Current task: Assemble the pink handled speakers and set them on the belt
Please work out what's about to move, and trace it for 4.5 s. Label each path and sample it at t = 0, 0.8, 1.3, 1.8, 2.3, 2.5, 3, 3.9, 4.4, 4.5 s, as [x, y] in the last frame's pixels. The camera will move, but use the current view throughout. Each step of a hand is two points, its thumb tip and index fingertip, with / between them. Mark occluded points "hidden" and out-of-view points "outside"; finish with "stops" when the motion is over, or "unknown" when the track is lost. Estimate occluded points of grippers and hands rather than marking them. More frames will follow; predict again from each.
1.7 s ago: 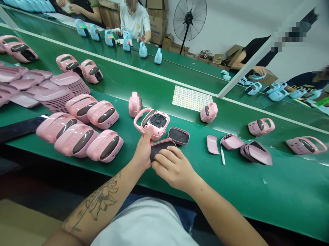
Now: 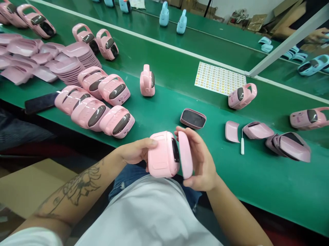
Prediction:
pink handled speaker: [163, 154] [165, 155] [165, 155] [166, 157] [168, 153] [169, 153] [168, 156] [177, 139] [180, 146] [180, 147]
pink speaker cover with black lining: [185, 154] [175, 160] [176, 162] [176, 163] [178, 158] [178, 158] [176, 166] [181, 150] [176, 160] [177, 161]
left hand: [159, 143]/[169, 147] [176, 159]/[180, 146] [176, 165]/[176, 139] [180, 168]/[176, 140] [182, 158]/[178, 142] [183, 158]/[181, 143] [184, 164]/[175, 139] [177, 157]/[170, 122] [179, 158]/[175, 130] [179, 159]/[175, 130]
right hand: [184, 184]/[185, 131] [165, 184]/[181, 141] [166, 186]/[181, 144] [165, 188]/[183, 144] [166, 181]/[183, 140] [166, 183]/[184, 139] [164, 186]/[184, 149] [195, 144]/[179, 131] [187, 157]/[180, 138] [188, 158]/[183, 138]

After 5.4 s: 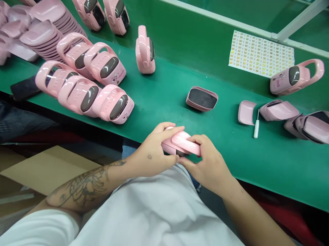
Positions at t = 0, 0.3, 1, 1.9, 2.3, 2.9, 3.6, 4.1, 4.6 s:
pink handled speaker: [179, 142] [182, 144] [186, 143] [185, 143] [187, 142] [192, 145] [184, 141] [181, 141] [172, 112]
pink speaker cover with black lining: [169, 149] [172, 150] [176, 150] [175, 150] [177, 148] [183, 152] [176, 148] [172, 137] [167, 126]
left hand: [179, 156]/[184, 128] [178, 156]/[188, 132] [180, 155]/[192, 131] [180, 154]/[191, 134] [184, 160]/[187, 121] [186, 163]/[189, 124] [186, 162]/[183, 124] [169, 122]/[179, 127] [157, 97]/[164, 107]
right hand: [179, 156]/[185, 143] [178, 157]/[192, 151] [184, 157]/[195, 152] [180, 155]/[197, 154] [180, 155]/[200, 152] [187, 156]/[209, 158] [180, 150]/[196, 152] [171, 147]/[191, 155] [173, 138]/[189, 107]

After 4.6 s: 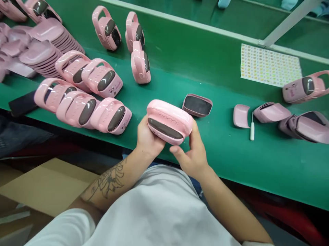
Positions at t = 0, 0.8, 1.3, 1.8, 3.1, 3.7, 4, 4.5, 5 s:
pink handled speaker: [169, 122] [169, 144] [170, 139] [187, 145] [218, 135] [234, 59] [253, 57] stops
pink speaker cover with black lining: [164, 135] [176, 153] [182, 153] [187, 153] hidden [224, 66] [243, 64] stops
pink speaker cover with black lining: [197, 105] [197, 105] [197, 105] [197, 105] [197, 105] [197, 105] [195, 103] [195, 101] [230, 92]
left hand: [154, 108]/[161, 117] [176, 156]/[178, 131] [181, 154]/[179, 132] [180, 154]/[184, 133] [193, 142]/[192, 113] [187, 112]/[188, 87] [188, 109]/[191, 92] [188, 105]/[189, 94] [214, 106]/[220, 77]
right hand: [171, 148]/[185, 116] [179, 155]/[177, 129] [178, 153]/[176, 130] [182, 155]/[183, 127] [205, 141]/[218, 123] [232, 64]/[240, 62] [220, 97]/[215, 100] [221, 99]/[215, 103] [261, 84]/[225, 77]

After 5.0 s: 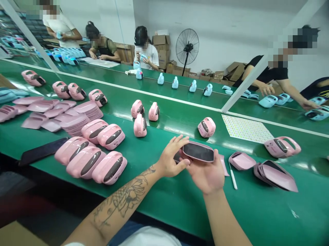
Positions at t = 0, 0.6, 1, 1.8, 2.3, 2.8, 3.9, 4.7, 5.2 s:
pink handled speaker: [154, 111] [158, 109] [177, 154] [151, 189] [154, 190] [155, 192] [157, 191] [161, 190] [159, 192]
pink speaker cover with black lining: [198, 152] [205, 150] [229, 162] [160, 190] [162, 193] [162, 197] [164, 197] [168, 195] [166, 204]
left hand: [190, 161]/[190, 143] [162, 108]/[158, 109] [171, 146]/[174, 152] [152, 185]/[160, 175] [157, 190]/[162, 175] [162, 198]/[163, 175] [167, 198]/[165, 177] [171, 191]/[169, 176] [172, 201]/[162, 172]
right hand: [215, 147]/[194, 142] [221, 148]/[199, 141] [258, 170]/[224, 144] [153, 218]/[164, 171] [155, 223]/[165, 176] [156, 227]/[164, 179] [157, 231]/[166, 178] [159, 230]/[169, 177] [158, 231]/[166, 189]

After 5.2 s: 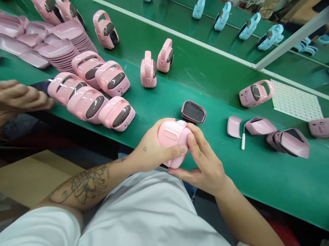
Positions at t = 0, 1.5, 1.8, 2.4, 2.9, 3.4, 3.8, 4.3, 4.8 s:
pink handled speaker: [172, 140] [184, 134] [192, 136] [199, 129] hidden [199, 103] [244, 74] [238, 75] [250, 77]
pink speaker cover with black lining: [181, 150] [180, 147] [184, 150] [182, 143] [185, 135] [187, 127] [229, 83] [225, 86] [238, 89]
left hand: [191, 148]/[176, 122] [184, 148]/[182, 117] [184, 152]/[184, 118] [159, 111]/[175, 113] unknown
right hand: [169, 170]/[189, 134] [198, 146]/[189, 125] [201, 151]/[197, 138] [220, 143]/[197, 118] unknown

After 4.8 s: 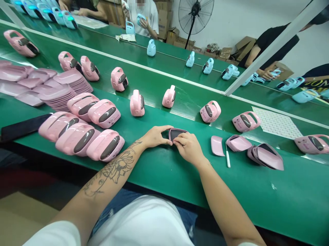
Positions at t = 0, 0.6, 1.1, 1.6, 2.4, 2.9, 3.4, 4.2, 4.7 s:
pink handled speaker: [169, 97] [169, 97] [169, 97] [169, 97] [169, 97] [169, 97] [169, 97] [182, 100] [163, 149]
pink speaker cover with black lining: [178, 135] [179, 135] [181, 135] [182, 135] [182, 134] [184, 135] [195, 152] [218, 141] [212, 151]
left hand: [174, 145]/[175, 128] [173, 143]/[176, 131] [174, 143]/[177, 132] [177, 144]/[179, 133] [176, 144]/[176, 125] [176, 138]/[181, 137] [175, 155]/[186, 159] [183, 99]/[180, 100] [148, 133]/[166, 136]
right hand: [175, 141]/[172, 142] [173, 139]/[172, 143] [175, 141]/[175, 144] [178, 141]/[177, 143] [183, 139]/[182, 141] [187, 143]/[186, 142] [210, 142]/[181, 143] [236, 141]/[213, 132] [239, 158]/[208, 135]

